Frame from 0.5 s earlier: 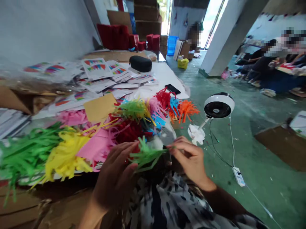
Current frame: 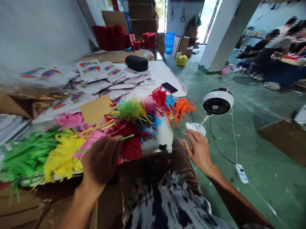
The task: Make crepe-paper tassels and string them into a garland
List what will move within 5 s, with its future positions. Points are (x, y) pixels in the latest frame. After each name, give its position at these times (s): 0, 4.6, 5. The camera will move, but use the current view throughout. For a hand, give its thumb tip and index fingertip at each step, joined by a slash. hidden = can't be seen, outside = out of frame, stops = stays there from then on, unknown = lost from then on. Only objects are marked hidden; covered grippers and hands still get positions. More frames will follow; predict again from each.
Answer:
left hand: (121, 142)/(123, 140) outside (146, 191)/(143, 199)
right hand: (184, 141)/(181, 135) (233, 133)/(229, 139) (219, 153)/(219, 154)

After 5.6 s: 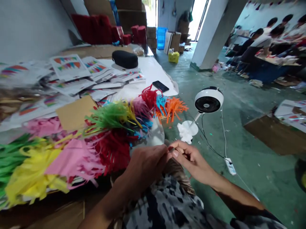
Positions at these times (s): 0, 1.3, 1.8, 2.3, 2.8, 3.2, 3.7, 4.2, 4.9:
white string: (173, 150) (177, 133) (196, 104) (193, 108) (192, 109) (191, 108) (189, 111) (189, 111) (187, 114)
orange paper tassel: hidden (180, 104) (183, 106) (181, 110) (182, 111) (182, 113) (184, 114) (184, 113) (182, 116)
left hand: (168, 153)/(162, 160) (181, 102)/(182, 104) (188, 106)/(183, 107) (187, 110)/(186, 110) (185, 109)/(182, 110) (184, 108)/(182, 112) (185, 110)/(183, 111) (186, 109)/(182, 110) (185, 115)/(181, 114)
right hand: (173, 152)/(170, 156) (181, 131)/(179, 135) (193, 104)/(191, 106) (189, 106)/(186, 108) (188, 107)/(186, 111) (192, 109)/(189, 111) (190, 111)/(186, 114) (192, 112)/(188, 115) (188, 114)/(187, 115)

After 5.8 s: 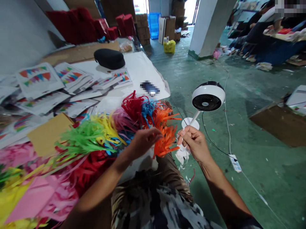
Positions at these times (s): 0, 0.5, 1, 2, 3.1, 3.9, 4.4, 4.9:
white string: (182, 137) (166, 134) (160, 125) (127, 129) hidden (132, 111) hidden hidden
orange paper tassel: (165, 141) (157, 140) (150, 133) hidden hidden hidden hidden hidden
blue paper tassel: hidden (152, 108) (135, 95) (120, 126) (134, 134) (115, 130) (142, 110) (132, 125)
left hand: (161, 136)/(161, 136) (154, 116)/(155, 117) (133, 87)/(135, 87) (116, 117)/(123, 119) (131, 98)/(142, 106) (132, 110)/(132, 111) (143, 110)/(143, 109) (142, 110)/(147, 116)
right hand: (180, 132)/(179, 136) (165, 135)/(165, 140) (157, 128)/(158, 134) (123, 130)/(123, 136) (141, 113)/(144, 121) (130, 111)/(134, 115) (141, 110)/(152, 100) (142, 114)/(147, 115)

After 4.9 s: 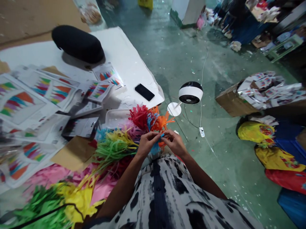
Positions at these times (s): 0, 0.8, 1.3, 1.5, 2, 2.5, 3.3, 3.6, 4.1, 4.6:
white string: hidden (165, 133) (161, 133) (162, 133) (150, 125) (152, 127) (151, 131) (149, 133) (154, 131) (156, 130)
blue paper tassel: (156, 146) (145, 142) (149, 139) (149, 139) (144, 144) (140, 151) hidden hidden hidden hidden
red paper tassel: hidden hidden (139, 116) (138, 116) (143, 127) (148, 139) (149, 143) (149, 143) (151, 143) (153, 138)
left hand: (161, 136)/(161, 136) (158, 143)/(159, 142) (149, 129)/(151, 131) (150, 126)/(151, 128) (148, 121)/(148, 121) (150, 126)/(152, 130) (149, 129)/(150, 130) (149, 130)/(148, 129) (150, 127)/(150, 128) (156, 134)/(156, 133)
right hand: (161, 138)/(162, 136) (164, 134)/(163, 138) (160, 136)/(160, 140) (161, 135)/(161, 138) (150, 128)/(150, 132) (152, 133)/(152, 137) (151, 135)/(152, 139) (147, 136)/(149, 138) (153, 133)/(154, 136) (156, 131)/(157, 133)

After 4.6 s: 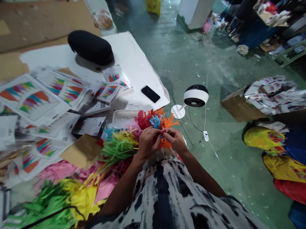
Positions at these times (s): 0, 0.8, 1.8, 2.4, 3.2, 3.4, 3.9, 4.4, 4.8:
white string: (162, 132) (162, 135) (166, 138) (166, 139) (165, 139) (161, 139) (149, 131) (149, 134) (150, 135)
orange paper tassel: (166, 144) (164, 146) (166, 151) (167, 152) (166, 153) (165, 154) hidden hidden hidden
blue paper tassel: hidden hidden hidden (144, 154) (161, 149) (159, 150) hidden hidden hidden
red paper tassel: (159, 139) (158, 147) (152, 144) (154, 144) (153, 143) (153, 143) hidden hidden hidden
pink paper tassel: hidden hidden (133, 126) (133, 127) (138, 133) (141, 139) (146, 141) (147, 146) (148, 147)
left hand: (162, 135)/(162, 134) (160, 134)/(160, 133) (144, 134)/(147, 134) (130, 129)/(130, 122) (142, 132)/(143, 133) (142, 132)/(141, 130) (148, 130)/(150, 126) (145, 129)/(149, 126) (147, 131)/(150, 129)
right hand: (163, 133)/(163, 135) (161, 137)/(163, 136) (165, 141)/(168, 144) (166, 140)/(168, 144) (165, 141)/(167, 145) (162, 142)/(164, 145) (150, 138)/(151, 138) stops

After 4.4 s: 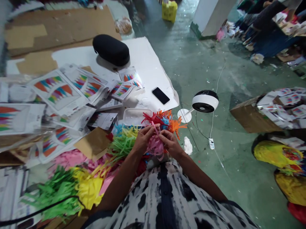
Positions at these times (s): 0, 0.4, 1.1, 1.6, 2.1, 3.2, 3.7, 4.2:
white string: (158, 132) (159, 134) (163, 135) (167, 138) (177, 146) (159, 141) stops
orange paper tassel: hidden hidden (166, 150) (165, 153) (169, 155) hidden hidden (166, 157)
pink paper tassel: (155, 144) (156, 145) (160, 138) (161, 143) (169, 149) hidden hidden hidden
yellow paper tassel: hidden hidden hidden hidden (136, 138) (147, 141) (156, 155) (157, 154)
left hand: (155, 128)/(159, 125) (157, 130)/(159, 129) (161, 134)/(162, 132) (164, 143)/(167, 140) (169, 151)/(171, 148) (149, 138)/(147, 138) (159, 138)/(160, 138) (160, 140)/(159, 140)
right hand: (159, 135)/(160, 137) (159, 136)/(160, 139) (163, 136)/(163, 138) (166, 140)/(165, 138) (179, 142)/(176, 144) (157, 147)/(155, 149) (161, 147)/(160, 151) (160, 146)/(160, 150)

